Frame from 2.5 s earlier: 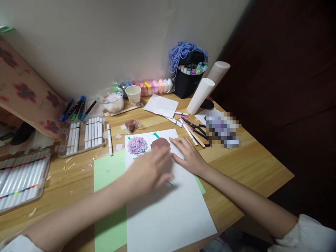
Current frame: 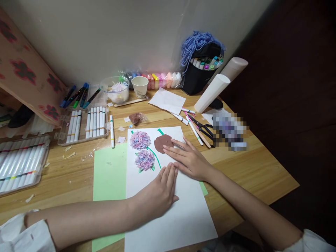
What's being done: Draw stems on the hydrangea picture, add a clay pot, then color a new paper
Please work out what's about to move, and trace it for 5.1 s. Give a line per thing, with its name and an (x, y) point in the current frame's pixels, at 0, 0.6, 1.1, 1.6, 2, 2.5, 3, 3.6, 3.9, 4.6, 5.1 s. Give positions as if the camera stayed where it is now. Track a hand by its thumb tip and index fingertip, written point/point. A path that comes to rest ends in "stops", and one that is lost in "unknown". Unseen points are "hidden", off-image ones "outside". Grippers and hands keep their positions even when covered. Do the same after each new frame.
right hand: (174, 163)/(163, 152) (181, 158)/(168, 149) (177, 159)/(168, 143) (173, 163)/(165, 142) (171, 159)/(160, 148) (170, 150)/(164, 132) (167, 155)/(159, 136) (164, 148)/(154, 146) (162, 151)/(153, 140) (172, 147)/(160, 140) (172, 152)/(166, 134)

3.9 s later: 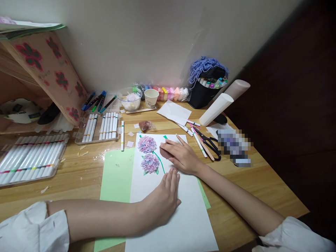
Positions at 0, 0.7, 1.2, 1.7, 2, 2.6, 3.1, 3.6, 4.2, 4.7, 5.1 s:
left hand: (181, 201)/(181, 176) (181, 200)/(181, 176) (181, 200)/(181, 177) (181, 200)/(181, 178) (181, 200)/(181, 177) (180, 200)/(180, 178) (181, 199)/(180, 177) (171, 164)/(166, 146) (175, 178)/(169, 152) (179, 180)/(172, 150) (180, 183)/(175, 151)
right hand: (168, 158)/(160, 147) (178, 155)/(167, 147) (177, 160)/(173, 142) (177, 160)/(173, 143) (178, 162)/(171, 149) (172, 168)/(162, 154) (171, 172)/(162, 154) (173, 166)/(170, 146) (173, 168)/(165, 151) (187, 151)/(180, 140) (183, 154)/(178, 144)

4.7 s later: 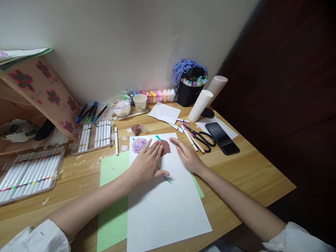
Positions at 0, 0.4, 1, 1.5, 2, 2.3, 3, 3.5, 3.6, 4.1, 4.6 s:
left hand: (171, 174)/(163, 148) (172, 178)/(167, 149) (176, 178)/(171, 152) (178, 180)/(170, 152) (177, 177)/(168, 149) (174, 172)/(162, 146) (174, 178)/(163, 151) (175, 178)/(168, 149) (176, 181)/(170, 149) (177, 172)/(172, 149) (172, 169)/(160, 145)
right hand: (177, 147)/(170, 138) (174, 151)/(168, 142) (178, 148)/(172, 146) (177, 156)/(166, 148) (173, 154)/(165, 144) (174, 154)/(164, 143) (171, 158)/(167, 140) (173, 156)/(173, 136) stops

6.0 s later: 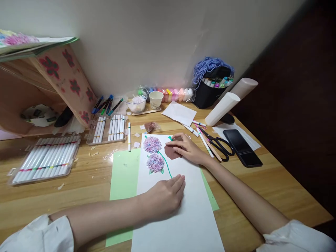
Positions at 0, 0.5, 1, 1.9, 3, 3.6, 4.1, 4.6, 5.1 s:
right hand: (174, 148)/(166, 144) (172, 152)/(164, 145) (172, 157)/(164, 148) (175, 155)/(165, 147) (175, 165)/(167, 148) (177, 169)/(168, 152) (179, 165)/(173, 147) (183, 165)/(173, 152) (182, 156)/(185, 150)

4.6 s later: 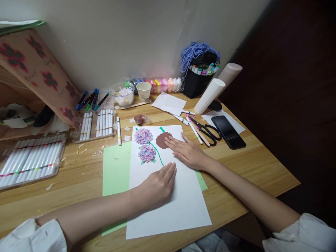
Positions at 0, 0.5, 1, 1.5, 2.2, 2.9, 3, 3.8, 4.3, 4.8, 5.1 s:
right hand: (173, 153)/(163, 143) (172, 145)/(174, 140) (171, 144)/(180, 140) (175, 138)/(171, 131) (171, 143)/(166, 133) (168, 144)/(163, 131) (168, 146)/(161, 133) (164, 158)/(156, 140) (163, 156)/(158, 136) (161, 152)/(155, 137) (161, 154)/(156, 136)

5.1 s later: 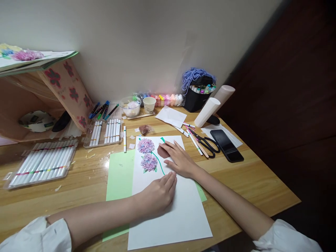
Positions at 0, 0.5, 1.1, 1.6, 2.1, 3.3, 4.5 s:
white paper with hydrangea picture: (165, 184) (165, 184) (165, 184) (165, 184) (168, 181) (176, 162) (173, 154)
brown clay in clear plastic bag: (144, 130) (144, 130) (144, 130) (144, 130) (144, 130) (157, 132) (171, 94)
left hand: (170, 193)/(177, 179) (170, 194)/(178, 180) (171, 194)/(179, 181) (137, 172)/(135, 164) (146, 174)/(145, 173) (158, 120)/(164, 126) (146, 116)/(146, 117)
right hand: (163, 162)/(159, 144) (166, 163)/(157, 156) (168, 166)/(160, 152) (170, 169)/(162, 153) (190, 143)/(190, 129) (192, 134)/(193, 124) (169, 94)/(169, 104)

